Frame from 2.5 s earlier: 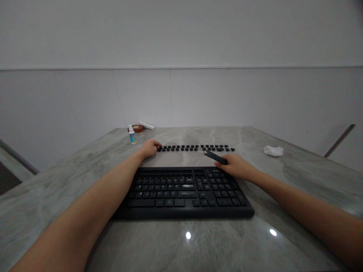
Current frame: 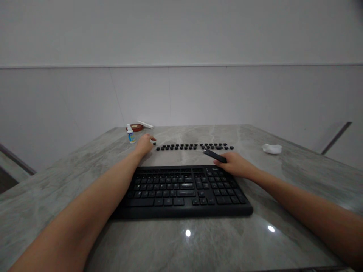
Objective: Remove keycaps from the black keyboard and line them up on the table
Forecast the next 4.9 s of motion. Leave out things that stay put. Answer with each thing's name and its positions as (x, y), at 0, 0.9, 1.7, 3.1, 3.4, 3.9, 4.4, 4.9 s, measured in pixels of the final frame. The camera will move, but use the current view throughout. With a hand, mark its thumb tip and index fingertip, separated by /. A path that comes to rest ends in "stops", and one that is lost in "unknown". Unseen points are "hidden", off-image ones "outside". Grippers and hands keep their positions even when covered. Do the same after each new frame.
black pen-shaped keycap puller: (216, 156) (215, 157) (216, 156) (215, 156) (216, 156) (215, 156) (219, 153) (225, 161)
black keycap: (154, 144) (158, 145) (159, 146) (159, 146) stops
left hand: (155, 142)/(156, 140) (153, 146)/(160, 142) (153, 145)/(161, 142) (153, 144)/(161, 142) (153, 145)/(162, 142) (153, 145)/(162, 143) (158, 142)/(166, 140) (200, 173)/(206, 171)

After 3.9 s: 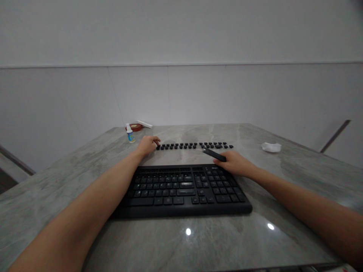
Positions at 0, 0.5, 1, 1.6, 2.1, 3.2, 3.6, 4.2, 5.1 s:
black pen-shaped keycap puller: (215, 155) (218, 152) (224, 159) (238, 180) (231, 181) (210, 164) (210, 163) (210, 161) (211, 154)
left hand: (152, 145)/(161, 142) (158, 141)/(166, 140) (199, 172)/(205, 170) (200, 167)/(202, 169) (200, 170)/(203, 171) (198, 175)/(206, 174) (197, 175)/(207, 174) stops
right hand: (215, 161)/(220, 167) (215, 155)/(221, 163) (212, 158)/(219, 166) (216, 175)/(228, 176) (213, 171)/(220, 174) (211, 170)/(214, 173) (212, 170)/(214, 173) (213, 171)/(210, 172) (212, 167)/(210, 165)

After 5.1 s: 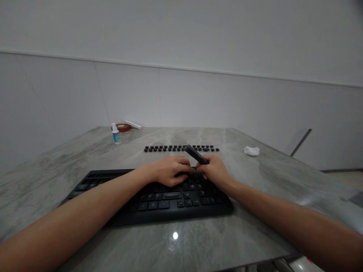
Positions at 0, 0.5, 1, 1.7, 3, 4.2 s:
black pen-shaped keycap puller: (198, 156) (199, 155) (209, 153) (205, 153) (214, 151) (206, 179)
black keycap: hidden hidden hidden hidden (203, 170) (193, 169)
left hand: (185, 177)/(196, 176) (191, 183)/(203, 178) (191, 184)/(202, 179) (191, 183)/(202, 177) (192, 181)/(206, 174) (187, 173)/(193, 174)
right hand: (199, 170)/(197, 168) (198, 169)/(196, 168) (195, 158)/(201, 175) (198, 165)/(206, 169) (203, 163)/(210, 168) (197, 172)/(195, 174)

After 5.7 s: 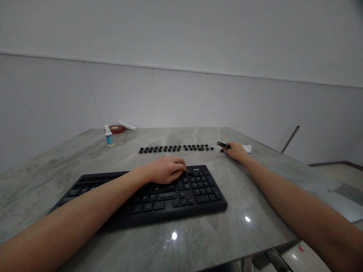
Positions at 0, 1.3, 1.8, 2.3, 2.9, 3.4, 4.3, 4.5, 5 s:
black pen-shaped keycap puller: (224, 145) (226, 141) (225, 140) (226, 141) (231, 138) (242, 138) (199, 174) (197, 171) (196, 167)
crumpled white tissue: (247, 149) (247, 149) (247, 149) (247, 149) (247, 149) (256, 150) (253, 150) stops
right hand: (224, 148)/(224, 149) (221, 142)/(221, 146) (220, 142)/(219, 147) (219, 142)/(218, 147) (224, 139)/(222, 144) (235, 142)/(233, 147) (205, 173)/(196, 174) (204, 174)/(201, 176) (199, 174)/(203, 175)

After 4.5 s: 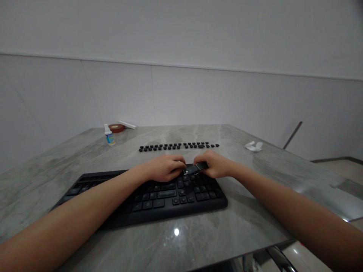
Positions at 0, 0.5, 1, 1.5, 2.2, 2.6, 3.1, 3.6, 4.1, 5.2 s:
black pen-shaped keycap puller: (197, 168) (196, 165) (194, 174) (194, 165) (194, 162) (193, 161) (193, 164) (192, 163) (195, 158) (200, 150)
left hand: (181, 171)/(186, 172) (181, 171)/(183, 173) (181, 171)/(188, 172) (180, 171)/(184, 171) (182, 174)/(192, 172) stops

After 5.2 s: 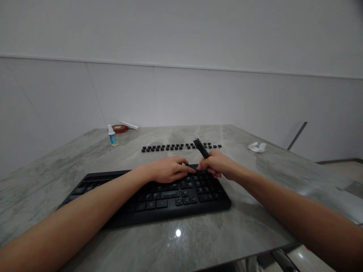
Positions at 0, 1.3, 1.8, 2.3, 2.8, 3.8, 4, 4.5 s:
black pen-shaped keycap puller: (202, 150) (193, 159) (200, 157) (198, 152) (204, 153) (213, 152) (215, 152) (190, 179)
left hand: (187, 174)/(196, 173) (186, 174)/(199, 173) (187, 174)/(200, 172) (187, 175)/(202, 175) (190, 176)/(203, 173) (196, 182)/(205, 176) (195, 183)/(204, 176) (190, 181)/(189, 183)
right hand: (203, 168)/(200, 170) (193, 169)/(206, 174) (203, 172)/(214, 173) (196, 168)/(201, 171) (201, 167)/(207, 173) (206, 164)/(212, 171) (206, 161)/(214, 169) (184, 164)/(178, 164)

